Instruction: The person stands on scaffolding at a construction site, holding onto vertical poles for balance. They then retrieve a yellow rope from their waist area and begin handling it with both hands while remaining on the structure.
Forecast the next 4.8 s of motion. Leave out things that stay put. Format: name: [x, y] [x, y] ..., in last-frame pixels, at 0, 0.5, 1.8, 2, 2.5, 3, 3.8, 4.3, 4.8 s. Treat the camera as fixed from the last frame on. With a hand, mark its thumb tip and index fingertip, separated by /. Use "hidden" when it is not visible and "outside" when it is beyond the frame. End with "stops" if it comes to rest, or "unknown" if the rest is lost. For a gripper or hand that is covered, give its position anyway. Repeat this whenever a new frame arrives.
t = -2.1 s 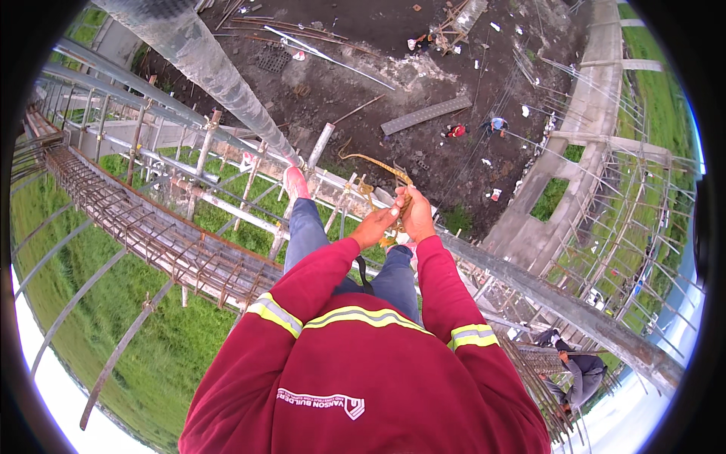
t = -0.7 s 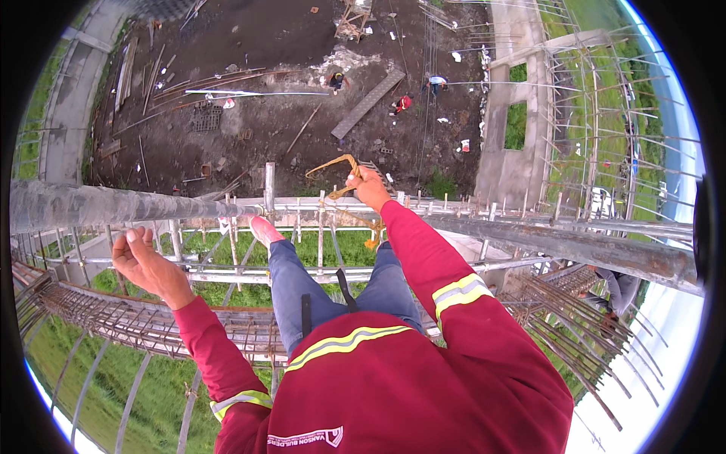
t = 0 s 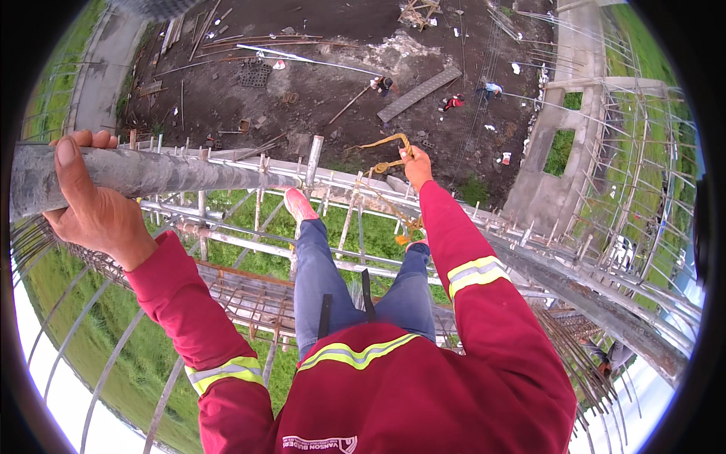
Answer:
yellow rope: [403, 138] [379, 112] [513, 192] [490, 195] [494, 205] [499, 207] [494, 213] [463, 218] [437, 222]
left hand: [66, 142]/[72, 135] [45, 180]/[43, 164] [156, 81]/[142, 87] [158, 76]/[146, 81] [156, 74]/[143, 79] [152, 75]/[140, 78] [153, 73]/[143, 78] [150, 74]/[139, 79] [126, 77]/[116, 83]
right hand: [401, 151]/[402, 151] [374, 125]/[371, 125] [526, 208]/[528, 203] [499, 203]/[506, 188] [516, 211]/[518, 201] [522, 221]/[524, 211] [515, 220]/[517, 210] [485, 217]/[488, 209] [458, 233]/[459, 227]

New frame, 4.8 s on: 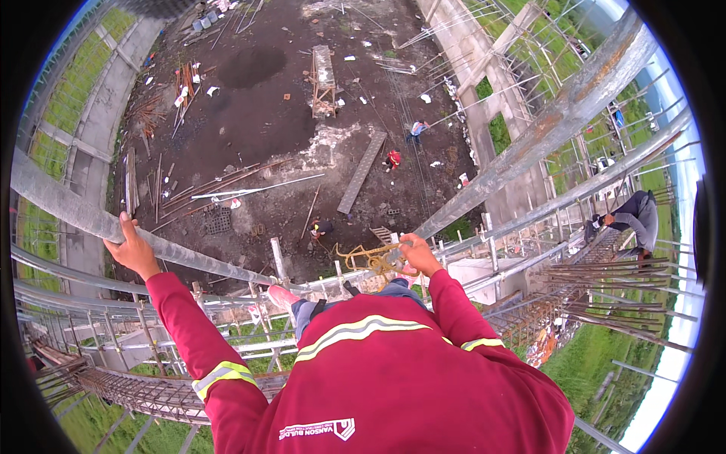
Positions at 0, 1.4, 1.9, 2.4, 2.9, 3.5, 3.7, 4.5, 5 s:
yellow rope: [380, 251] [374, 255] [375, 255] [380, 256] [380, 257] [375, 259] stops
right hand: [401, 248]/[402, 245] [387, 259]/[388, 254] [390, 259]/[391, 254] [392, 260]/[393, 255] stops

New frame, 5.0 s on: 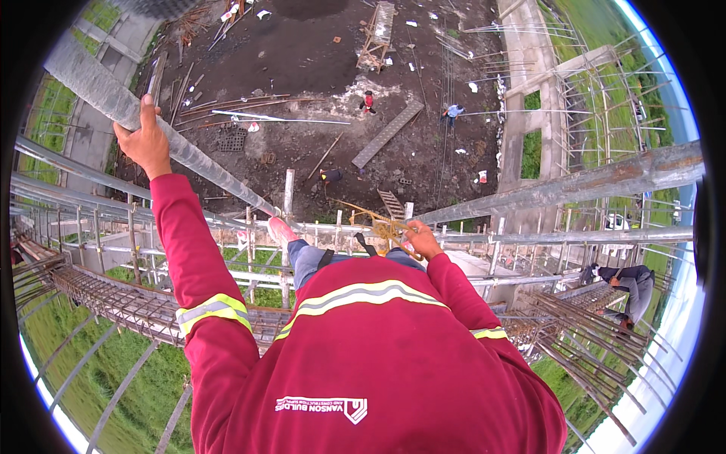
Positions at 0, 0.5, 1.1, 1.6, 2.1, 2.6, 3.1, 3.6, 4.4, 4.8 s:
right hand: [405, 233]/[407, 229] [405, 232]/[408, 227] [407, 233]/[409, 228] [407, 234]/[409, 229] [407, 234]/[407, 228] [402, 226]/[404, 216] stops

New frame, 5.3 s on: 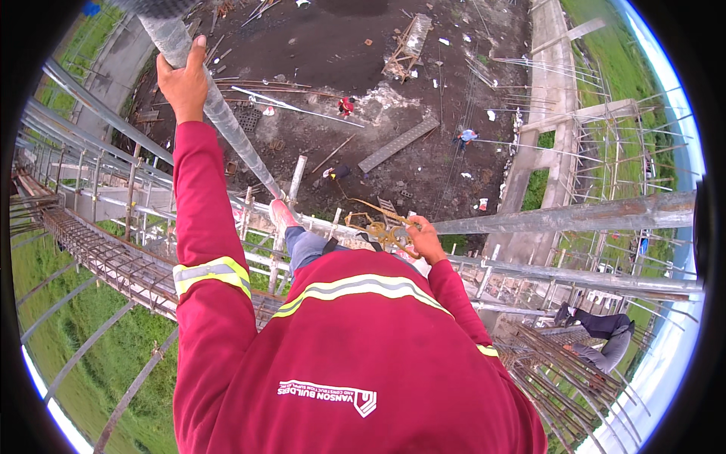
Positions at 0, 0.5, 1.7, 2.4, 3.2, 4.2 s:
yellow rope: [392, 222] [388, 225] [378, 220] [383, 221] [393, 211] [352, 236]
left hand: [200, 37]/[189, 44] [197, 43]/[185, 50] [204, 50]/[193, 56] [203, 49]/[191, 55] [273, 167]/[253, 158] [347, 216]/[348, 220]
right hand: [408, 227]/[410, 220] [400, 232]/[403, 224] [395, 226]/[398, 220] [394, 224]/[398, 217] [407, 221]/[408, 212] [378, 251]/[371, 237]

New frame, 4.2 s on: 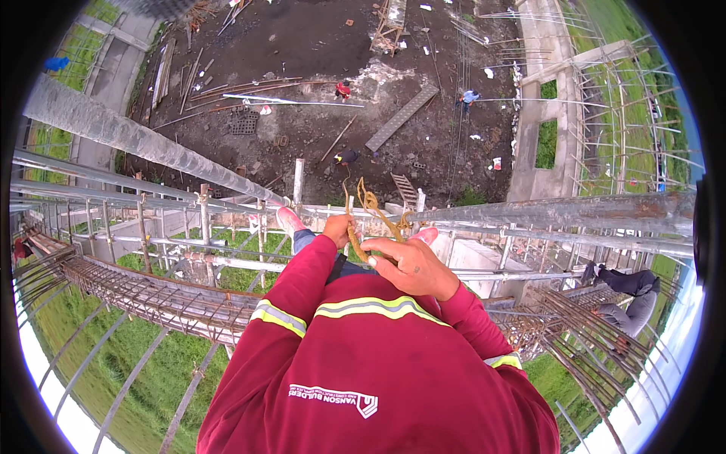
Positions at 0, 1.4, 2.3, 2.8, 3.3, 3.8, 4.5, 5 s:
yellow rope: [356, 241] [374, 214] [394, 225] [394, 225] [391, 224] [379, 223] [335, 218] [333, 204]
left hand: [352, 215]/[354, 218] [384, 232]/[386, 235] [399, 252]/[401, 250] [401, 257]/[399, 259] [401, 257]/[398, 258] [388, 247]/[387, 249] [339, 234]/[338, 239] [324, 205]/[324, 209]
right hand: [375, 264]/[367, 250] [377, 201]/[370, 211] [389, 206]/[385, 212] [389, 208]/[385, 215] [389, 210]/[386, 216] [392, 204]/[392, 207] unknown

